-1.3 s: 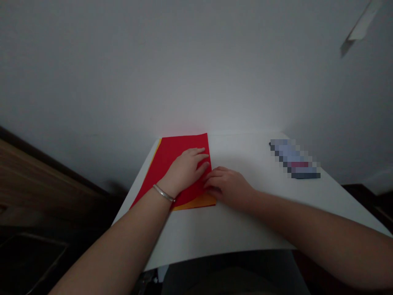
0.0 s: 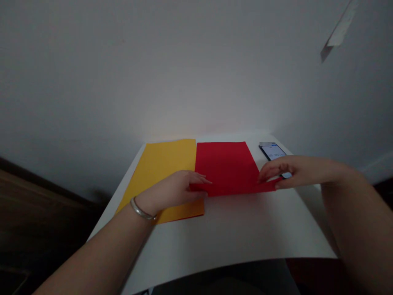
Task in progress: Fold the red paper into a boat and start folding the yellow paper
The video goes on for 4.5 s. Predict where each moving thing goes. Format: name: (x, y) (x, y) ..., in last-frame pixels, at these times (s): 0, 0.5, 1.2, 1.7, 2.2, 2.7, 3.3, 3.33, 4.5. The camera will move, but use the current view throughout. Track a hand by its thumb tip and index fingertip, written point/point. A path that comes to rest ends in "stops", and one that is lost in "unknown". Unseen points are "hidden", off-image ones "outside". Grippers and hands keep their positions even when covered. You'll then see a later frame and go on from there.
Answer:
red paper sheet: (227, 169) (242, 179) (235, 180) (237, 186) (236, 186) (234, 186) (232, 187) stops
left hand: (207, 194)/(213, 192) (212, 174)/(219, 177) (214, 180)/(215, 168) (216, 186)/(218, 172) (220, 187)/(217, 173) (233, 195)/(227, 178) (228, 191)/(224, 176) (228, 190)/(223, 175) (223, 191)/(220, 173)
right hand: (275, 187)/(260, 184) (269, 165)/(268, 166) (250, 166)/(251, 166) (250, 166)/(251, 168) (247, 166)/(247, 167) (243, 164)/(243, 166) (241, 165)/(240, 167) stops

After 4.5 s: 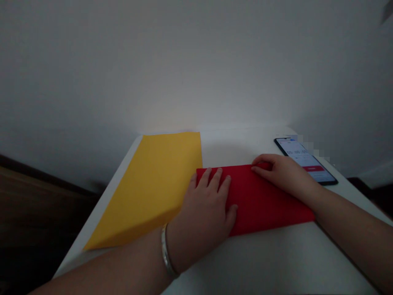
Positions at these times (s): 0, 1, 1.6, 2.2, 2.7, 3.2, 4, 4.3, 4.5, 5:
red paper sheet: (246, 199) (245, 200) (245, 199) (248, 199) (248, 198) (243, 189) (242, 186) (242, 185) (241, 185) (238, 181)
left hand: (236, 204)/(231, 178) (228, 190)/(225, 170) (228, 190)/(238, 178) (242, 207)/(244, 184) (256, 235)/(243, 183) (245, 230)/(246, 187) (248, 223)/(247, 186) (244, 224)/(249, 188) unknown
right hand: (254, 168)/(253, 168) (256, 168)/(254, 168) (264, 167)/(261, 165) (273, 171)/(268, 161) (271, 170)/(266, 164) (264, 168)/(258, 163) (260, 167)/(255, 160) (262, 168)/(257, 161) (263, 168)/(257, 161) (257, 172)/(249, 159)

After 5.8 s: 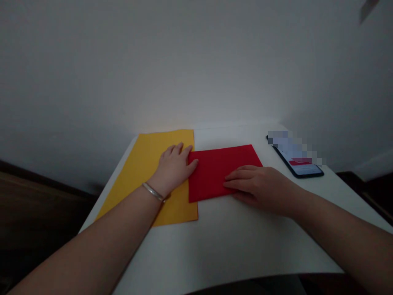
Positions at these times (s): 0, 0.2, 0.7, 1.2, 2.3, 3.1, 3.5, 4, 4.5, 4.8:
red paper sheet: (223, 171) (223, 171) (224, 171) (223, 169) (229, 175) stops
left hand: (196, 160)/(191, 148) (196, 158)/(191, 152) (199, 158)/(189, 157) (203, 151)/(200, 151) (196, 156)/(198, 143) (196, 159)/(201, 148) (193, 159)/(198, 150) (193, 161)/(196, 155) (197, 163)/(205, 164) (209, 175)/(206, 166)
right hand: (234, 191)/(223, 187) (234, 191)/(223, 187) (233, 191)/(223, 188) (234, 192)/(223, 187) (250, 151)/(248, 141) (249, 151)/(248, 144) (251, 153)/(249, 148) (251, 154)/(246, 149) (251, 155)/(246, 149) (247, 160)/(246, 156)

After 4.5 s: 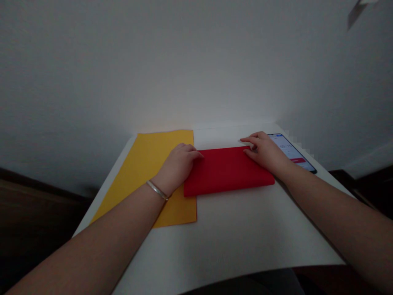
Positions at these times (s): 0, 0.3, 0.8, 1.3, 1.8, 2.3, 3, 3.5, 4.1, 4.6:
red paper sheet: (225, 170) (224, 170) (224, 169) (223, 168) (222, 164) (222, 162) (222, 160) (221, 156) (217, 151) (217, 151)
left hand: (194, 157)/(202, 159) (206, 168)/(203, 161) (213, 185)/(203, 158) (211, 194)/(203, 156) (208, 188)/(207, 156) (205, 182)/(213, 162) (208, 179)/(218, 171) (219, 199)/(218, 170) (222, 201)/(209, 168) (221, 199)/(211, 174)
right hand: (245, 149)/(241, 145) (241, 154)/(240, 151) (233, 177)/(239, 149) (232, 185)/(237, 147) (232, 178)/(235, 145) (232, 175)/(228, 153) (232, 173)/(228, 152) (232, 167)/(229, 152) (224, 172)/(212, 170) (224, 175)/(212, 172)

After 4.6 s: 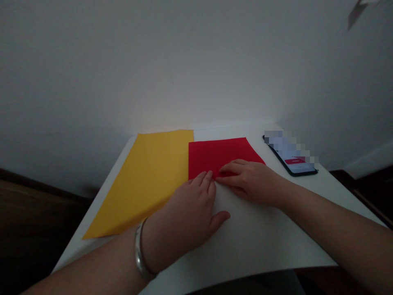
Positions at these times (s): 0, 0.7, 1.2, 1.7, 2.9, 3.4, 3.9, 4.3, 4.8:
left hand: (227, 212)/(215, 182) (228, 210)/(219, 183) (226, 210)/(219, 183) (225, 211)/(219, 184) (215, 208)/(193, 199) (211, 205)/(193, 200) (210, 202)/(193, 201) (208, 184)/(194, 181) (215, 182)/(211, 164)
right hand: (229, 184)/(216, 180) (242, 182)/(234, 183) unknown

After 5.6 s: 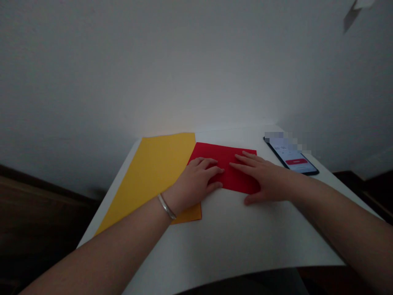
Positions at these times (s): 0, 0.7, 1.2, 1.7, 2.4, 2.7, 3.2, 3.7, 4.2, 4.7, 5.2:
red paper sheet: (222, 166) (223, 163) (221, 162) (230, 167) (240, 177) (241, 177) (243, 178) (243, 179) (242, 178) (239, 180) (238, 180)
left hand: (223, 183)/(224, 171) (220, 181)/(224, 175) (207, 172)/(217, 168) (218, 185)/(227, 177) (222, 228)/(238, 193) (227, 197)/(223, 201) (241, 206)/(238, 178) (238, 203)/(237, 177) (235, 199)/(237, 177) (235, 200)/(235, 178) (226, 187)/(220, 168)
right hand: (245, 202)/(231, 164) (243, 189)/(230, 164) (251, 180)/(237, 181) (251, 189)/(239, 186) (244, 162)/(245, 165) (245, 162)/(246, 166) (246, 163)/(247, 167) (248, 161)/(247, 164) (246, 161)/(246, 163) (243, 162)/(242, 165) (244, 163)/(241, 164)

